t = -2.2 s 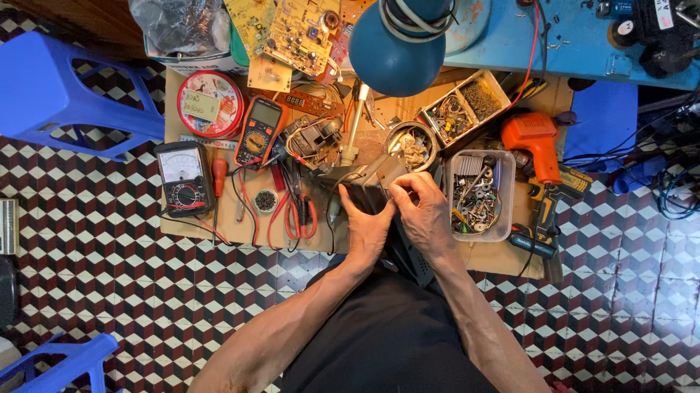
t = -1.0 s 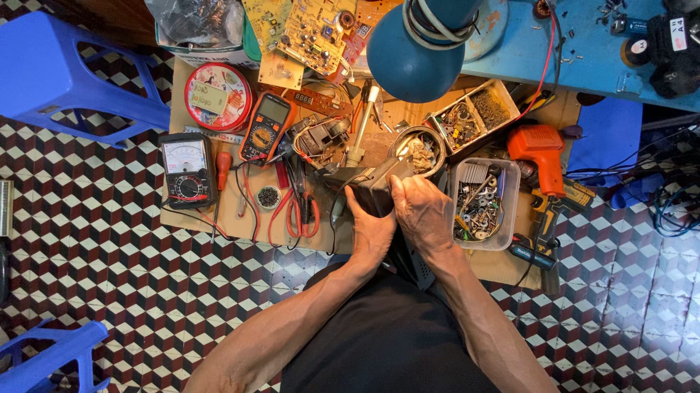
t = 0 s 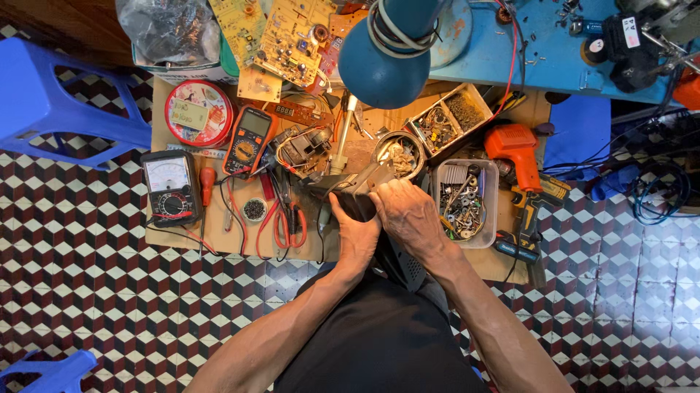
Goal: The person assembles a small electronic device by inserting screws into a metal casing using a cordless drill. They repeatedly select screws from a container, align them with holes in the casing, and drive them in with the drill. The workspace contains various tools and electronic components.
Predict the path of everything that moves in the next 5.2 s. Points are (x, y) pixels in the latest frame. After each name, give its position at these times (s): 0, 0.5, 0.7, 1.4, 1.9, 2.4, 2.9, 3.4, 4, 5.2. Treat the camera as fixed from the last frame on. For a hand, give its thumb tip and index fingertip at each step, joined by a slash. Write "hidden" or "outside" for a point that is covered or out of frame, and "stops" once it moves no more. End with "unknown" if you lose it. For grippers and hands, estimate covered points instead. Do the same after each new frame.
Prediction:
dark metal device casing: (382, 216) (388, 218) (400, 219) (403, 215) (406, 208) (431, 207) (432, 207) (431, 204) (427, 195) (423, 189)
yellow and black cordless drill: (530, 212) (530, 212) (530, 212) (530, 212) (530, 212) (543, 207) (590, 267) (634, 260) (555, 189) (561, 190)
left hand: (384, 205)/(330, 195) (380, 203)/(327, 194) (395, 209)/(343, 196) (402, 205)/(351, 192) (412, 195)/(350, 183) (428, 190)/(381, 179) (428, 188)/(371, 181) (428, 184)/(365, 180) (428, 179)/(365, 176) (426, 177)/(364, 175)
right hand: (374, 197)/(387, 201) (386, 204)/(386, 201) (398, 198)/(409, 206) (410, 201)/(423, 201) (579, 195)/(576, 202) (555, 197)/(556, 195) (596, 259)/(603, 256) (667, 268)/(657, 249) (552, 187)/(547, 171) (545, 184)/(538, 170)

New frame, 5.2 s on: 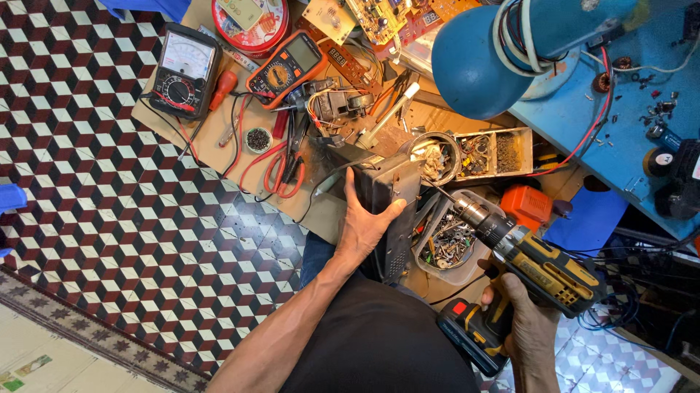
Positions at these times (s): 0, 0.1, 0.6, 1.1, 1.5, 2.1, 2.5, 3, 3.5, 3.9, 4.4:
yellow and black cordless drill: (521, 278) (521, 279) (527, 282) (524, 279) (529, 274) (541, 262) (543, 260) (539, 256) (526, 280) (506, 311) (502, 306)
left hand: (402, 206)/(346, 171) (403, 206)/(345, 170) (404, 206)/(347, 169) (404, 206)/(347, 170) (405, 207)/(349, 170) (405, 209)/(350, 172) (405, 209)/(350, 171) (406, 211)/(351, 171) (406, 217)/(347, 172) (404, 222)/(353, 175) (405, 223)/(353, 176)
right hand: (507, 275)/(509, 257) (507, 274)/(509, 257) (510, 278)/(509, 262) (509, 274)/(510, 258) (507, 272)/(505, 253) (517, 262)/(515, 252) (513, 261)/(507, 253) (512, 264)/(513, 255) (506, 298)/(510, 277) (485, 327)/(488, 310) (478, 319)/(480, 303)

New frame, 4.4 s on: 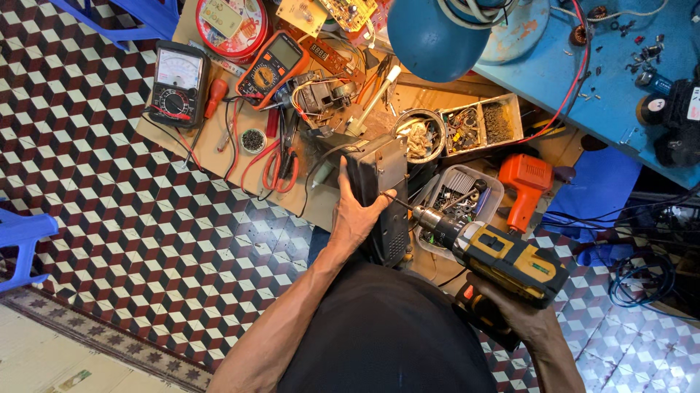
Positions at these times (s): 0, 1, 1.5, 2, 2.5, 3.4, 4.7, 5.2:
yellow and black cordless drill: (502, 270) (502, 263) (503, 259) (499, 256) (497, 263) (507, 258) (517, 241) (519, 234)
right hand: (477, 284)/(479, 269) (475, 286)/(478, 255) (483, 280)/(489, 264) (479, 269)/(480, 216) (480, 276)/(484, 227) (482, 271)/(485, 263) (492, 253)/(492, 235) (492, 245)/(494, 241)

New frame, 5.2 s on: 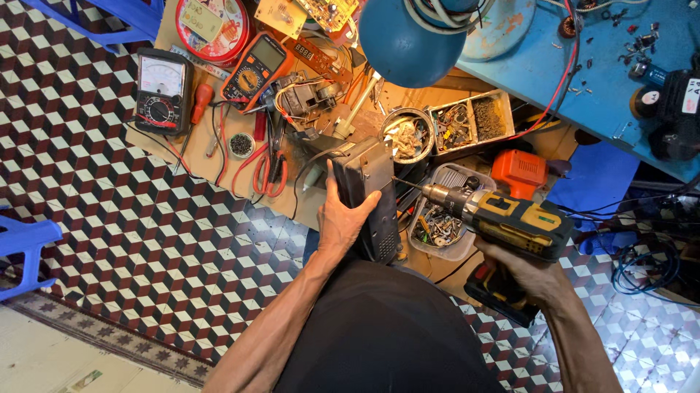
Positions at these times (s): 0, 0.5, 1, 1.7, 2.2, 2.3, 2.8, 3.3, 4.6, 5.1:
yellow and black cordless drill: (509, 235) (506, 235) (504, 231) (493, 243) (501, 251) (504, 253) (501, 255) (499, 255) (487, 253) (491, 252)
left hand: (378, 196)/(324, 159) (378, 196)/(324, 160) (378, 196)/(325, 160) (381, 189)/(322, 156) (372, 178)/(330, 150) stops
right hand: (481, 247)/(484, 242) (483, 249)/(484, 236) (482, 248)/(484, 233) (480, 263)/(481, 248) (483, 270)/(485, 246) (483, 267)/(484, 250) (477, 270)/(481, 248) (477, 272)/(481, 252) (470, 263)/(471, 208) (474, 262)/(475, 200)

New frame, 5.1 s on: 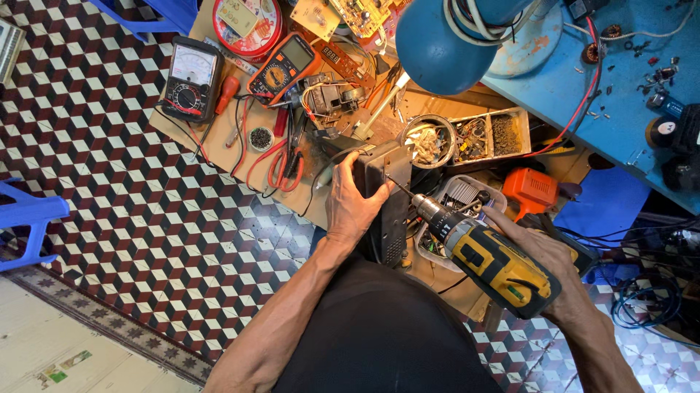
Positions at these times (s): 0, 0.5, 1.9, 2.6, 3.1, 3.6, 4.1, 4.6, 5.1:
yellow and black cordless drill: (503, 265) (502, 260) (555, 363) (494, 324) (481, 297) (493, 292) stops
left hand: (390, 184)/(354, 153) (389, 184)/(354, 151) (428, 239)/(435, 225) (433, 274)/(429, 271) (437, 270)/(462, 256) (429, 255)/(434, 242) (420, 271)/(429, 253) (414, 270)/(423, 258) (417, 273)/(429, 258)
right hand: (485, 273)/(492, 213) (482, 269)/(488, 212) (553, 351)/(564, 339) (496, 316)/(503, 307) (465, 300)/(464, 305) (471, 290)/(472, 287) (458, 265)/(459, 258) (450, 261)/(452, 260) (453, 258)/(453, 260)

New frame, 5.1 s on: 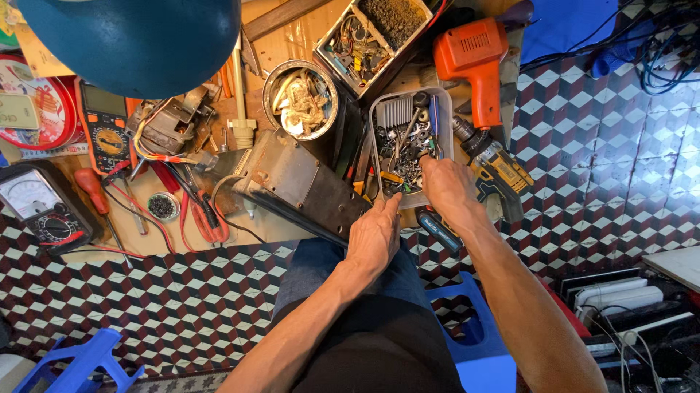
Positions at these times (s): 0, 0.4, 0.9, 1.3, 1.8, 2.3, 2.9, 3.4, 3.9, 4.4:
small metal screw: hidden hidden hidden hidden (414, 192) (425, 172) (428, 173) hidden hidden hidden
left hand: (395, 219)/(399, 195) (395, 225)/(398, 205) (393, 224)/(394, 203) (391, 224)/(393, 204) (397, 198)/(393, 181) (388, 165)/(409, 158) (422, 178)/(427, 170) (406, 155)/(414, 157) (414, 166)/(412, 158) (420, 197)/(425, 192)
right hand: (426, 171)/(428, 172) (420, 168)/(421, 169) (422, 171)/(421, 168) (422, 173)/(419, 167) (423, 173)/(420, 175) (437, 172)/(429, 176) (433, 181)/(423, 183) (470, 196)/(459, 192) (440, 213)/(431, 210) (442, 205)/(432, 211)

